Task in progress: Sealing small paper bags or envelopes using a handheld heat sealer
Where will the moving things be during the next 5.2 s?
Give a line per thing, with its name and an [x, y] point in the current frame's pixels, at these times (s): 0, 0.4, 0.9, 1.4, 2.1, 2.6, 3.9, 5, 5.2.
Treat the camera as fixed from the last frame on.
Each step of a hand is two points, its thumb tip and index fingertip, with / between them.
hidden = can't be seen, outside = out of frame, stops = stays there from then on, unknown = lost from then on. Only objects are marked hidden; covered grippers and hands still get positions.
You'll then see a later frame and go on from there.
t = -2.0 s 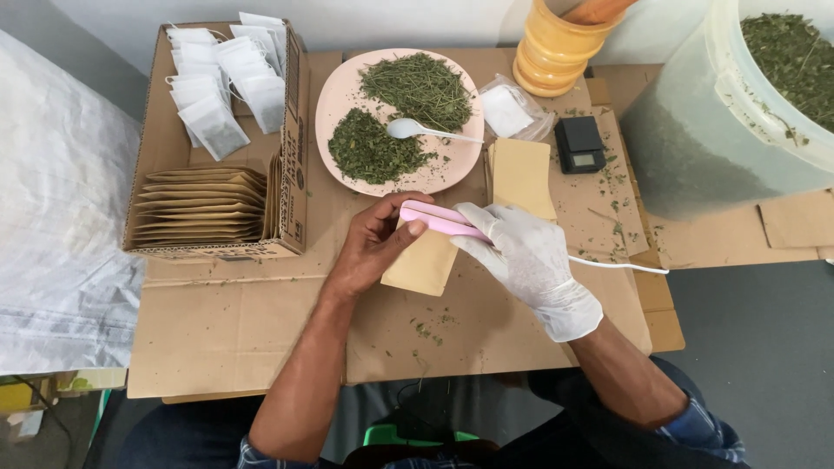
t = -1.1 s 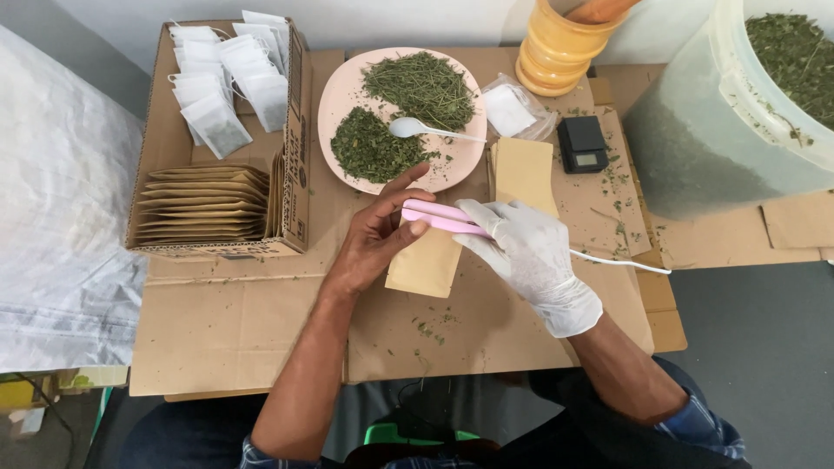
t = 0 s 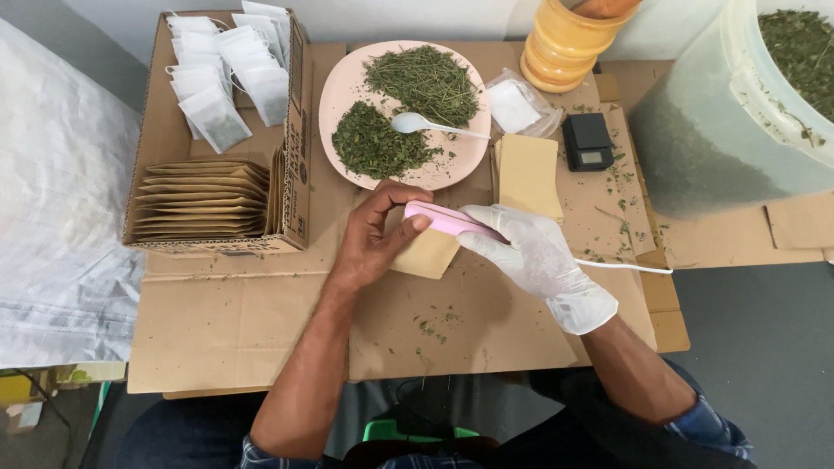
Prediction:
pink handheld heat sealer: [456, 223] [456, 224] [454, 226] [450, 227] [450, 230] [447, 232] [449, 229] [476, 208] [476, 208]
small brown paper envelope: [427, 250] [427, 251] [428, 253] [425, 256] [423, 259] [422, 262] [424, 260] [444, 219] [443, 215]
left hand: [426, 219]/[429, 197] [426, 219]/[429, 199] [436, 229]/[440, 205] [447, 247]/[444, 211] [444, 249]/[441, 220] [444, 250]/[438, 219] [443, 243]/[440, 215] [442, 232]/[441, 215] [438, 229]/[438, 214]
right hand: [462, 237]/[465, 205] [460, 238]/[463, 208] [458, 241]/[458, 211] [459, 242]/[457, 212] [453, 244]/[451, 214] [453, 245]/[449, 218] [455, 243]/[454, 214] [478, 211]/[469, 206] [482, 212]/[467, 209]

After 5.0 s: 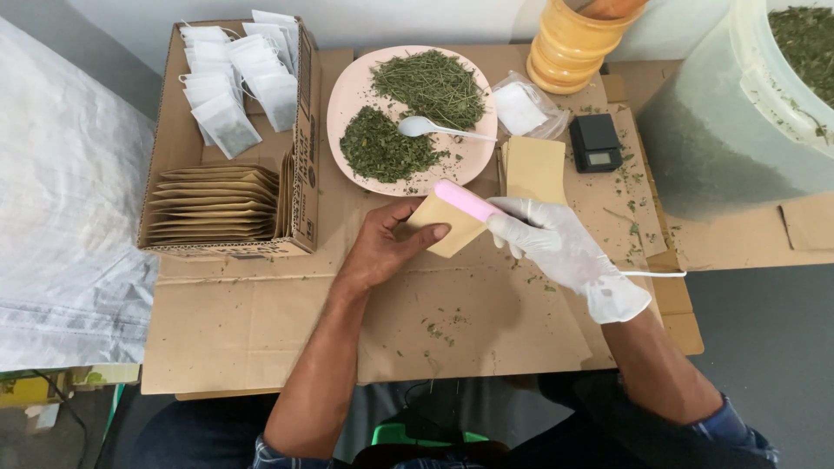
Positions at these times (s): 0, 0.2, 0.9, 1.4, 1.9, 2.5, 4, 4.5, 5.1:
pink handheld heat sealer: [482, 210] [482, 210] [482, 212] [485, 198] [487, 191] [485, 190] stops
left hand: [448, 234]/[447, 217] [444, 231]/[444, 217] [441, 232]/[443, 219] [444, 231]/[440, 225] [417, 201]/[445, 208] [422, 200]/[447, 193] [414, 198]/[434, 196] stops
right hand: [484, 213]/[474, 208] [488, 214]/[473, 211] [491, 213]/[475, 224] [494, 205]/[484, 194] [489, 201]/[496, 176] [490, 205]/[500, 179] [483, 208]/[489, 181] stops

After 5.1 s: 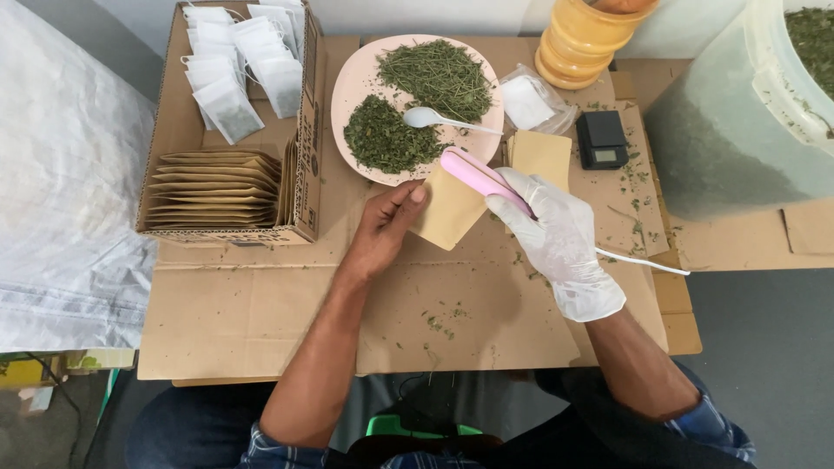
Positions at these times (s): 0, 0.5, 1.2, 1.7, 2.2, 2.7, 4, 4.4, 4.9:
pink handheld heat sealer: [486, 181] [486, 181] [485, 180] [485, 180] [484, 180] [484, 180] [483, 183] [496, 183] [506, 215]
small brown paper envelope: [450, 206] [449, 205] [450, 207] [449, 207] [449, 207] [449, 207] [448, 212] [442, 199] [413, 172]
left hand: [415, 192]/[436, 184] [415, 191]/[437, 185] [413, 195]/[433, 190] [413, 194]/[434, 191] [415, 192]/[436, 190] [415, 193]/[435, 189] [416, 196]/[435, 189] [402, 185]/[422, 179] [373, 172]/[391, 159]
right hand: [489, 198]/[498, 172] [491, 199]/[500, 173] [491, 200]/[499, 172] [491, 200]/[499, 172] [492, 200]/[500, 172] [491, 201]/[501, 172] [488, 204]/[495, 174] [497, 208]/[512, 164] [501, 243]/[519, 206]

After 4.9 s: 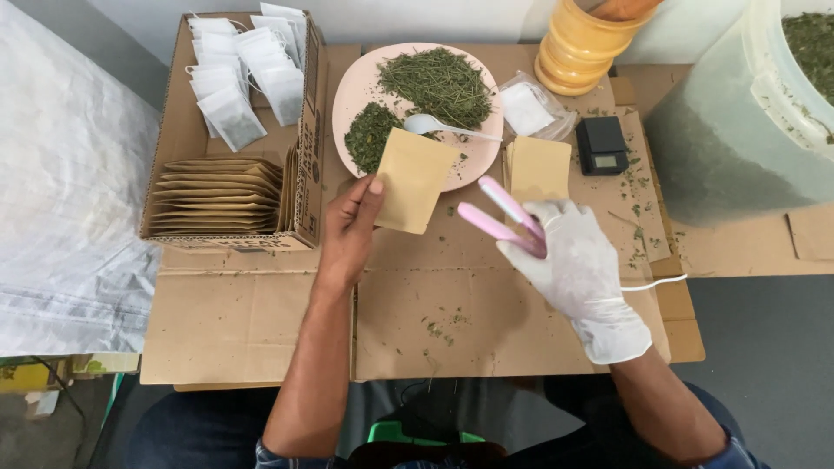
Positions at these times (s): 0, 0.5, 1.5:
pink handheld heat sealer: [506, 221] [475, 247] [470, 246]
small brown paper envelope: [413, 180] [320, 171] [263, 168]
left hand: [374, 180]/[391, 166] [287, 184]/[300, 153] [246, 173]/[239, 139]
right hand: [501, 250]/[519, 213] [474, 274]/[488, 228] [468, 272]/[482, 228]

